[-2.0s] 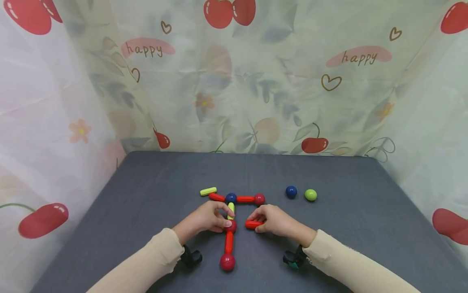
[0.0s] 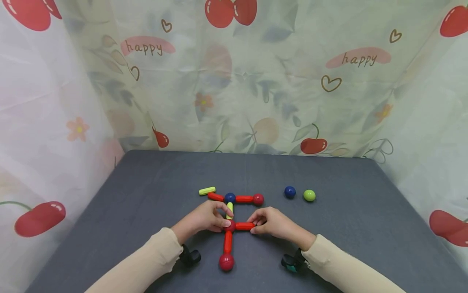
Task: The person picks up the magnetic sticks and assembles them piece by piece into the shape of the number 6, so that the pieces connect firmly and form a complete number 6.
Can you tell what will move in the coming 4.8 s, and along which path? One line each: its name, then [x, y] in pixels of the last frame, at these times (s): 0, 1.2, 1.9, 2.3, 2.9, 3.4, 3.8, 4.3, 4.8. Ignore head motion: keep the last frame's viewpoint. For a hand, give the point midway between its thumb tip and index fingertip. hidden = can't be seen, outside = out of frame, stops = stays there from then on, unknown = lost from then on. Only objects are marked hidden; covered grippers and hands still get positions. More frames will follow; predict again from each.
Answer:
yellow-green magnetic stick: [207, 190] [207, 191] [205, 188] [226, 186] [252, 248] [251, 254] stops
left hand: [233, 217] [205, 191] [203, 188] [221, 187] [246, 243] [246, 249] [246, 249] [246, 249] [235, 216]

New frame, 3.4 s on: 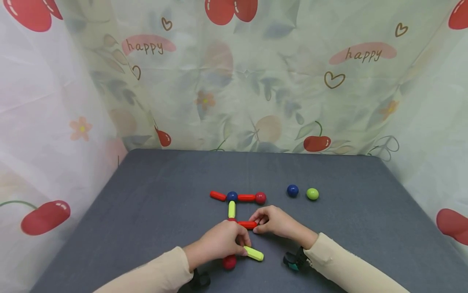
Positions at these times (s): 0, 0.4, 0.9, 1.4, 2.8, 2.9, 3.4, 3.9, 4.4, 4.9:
left hand: [248, 248] [248, 248] [248, 248] [237, 215] [232, 218] stops
right hand: [252, 224] [251, 224] [251, 224] [251, 224] [254, 219] [255, 220] [249, 249] [248, 253] [250, 254] [244, 258]

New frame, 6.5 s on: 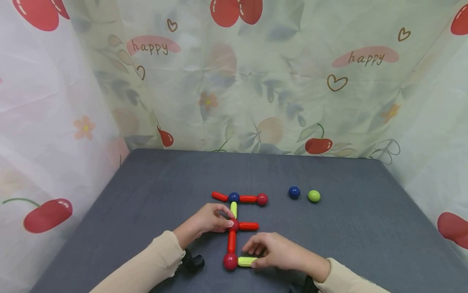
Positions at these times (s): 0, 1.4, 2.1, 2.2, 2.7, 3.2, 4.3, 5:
green magnetic ball: [314, 196] [314, 196] [313, 197] [313, 197] [305, 205] [283, 216] [266, 225] [265, 225]
right hand: [247, 255] [307, 184] [305, 192] [305, 192] [297, 200] [276, 211] [259, 222] [258, 222]

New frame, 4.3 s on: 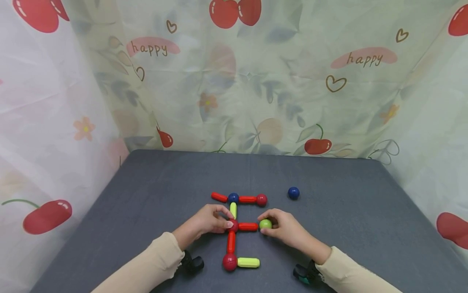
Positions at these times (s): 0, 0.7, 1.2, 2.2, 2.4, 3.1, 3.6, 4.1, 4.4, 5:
left hand: [234, 219] [233, 219] [234, 219] [221, 196] [217, 192] [218, 197] [225, 195] stops

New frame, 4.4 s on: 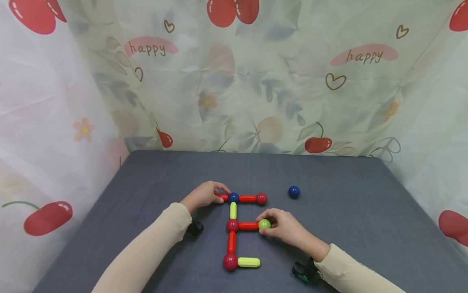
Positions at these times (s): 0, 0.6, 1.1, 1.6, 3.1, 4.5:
red magnetic stick: [221, 198] [219, 197] [237, 197] [260, 242] [262, 251] [262, 251]
left hand: [227, 196] [225, 196] [241, 198] [262, 240] [241, 206] [236, 215]

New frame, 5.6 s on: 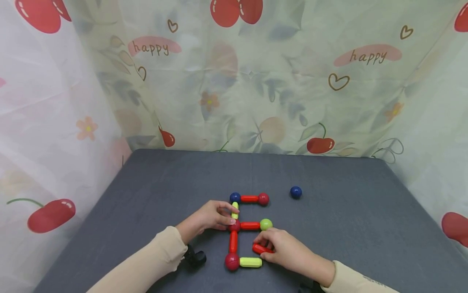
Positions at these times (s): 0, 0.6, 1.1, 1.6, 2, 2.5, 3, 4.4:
red magnetic stick: [263, 250] [269, 242] stops
right hand: [257, 248] [264, 238] [267, 238] stops

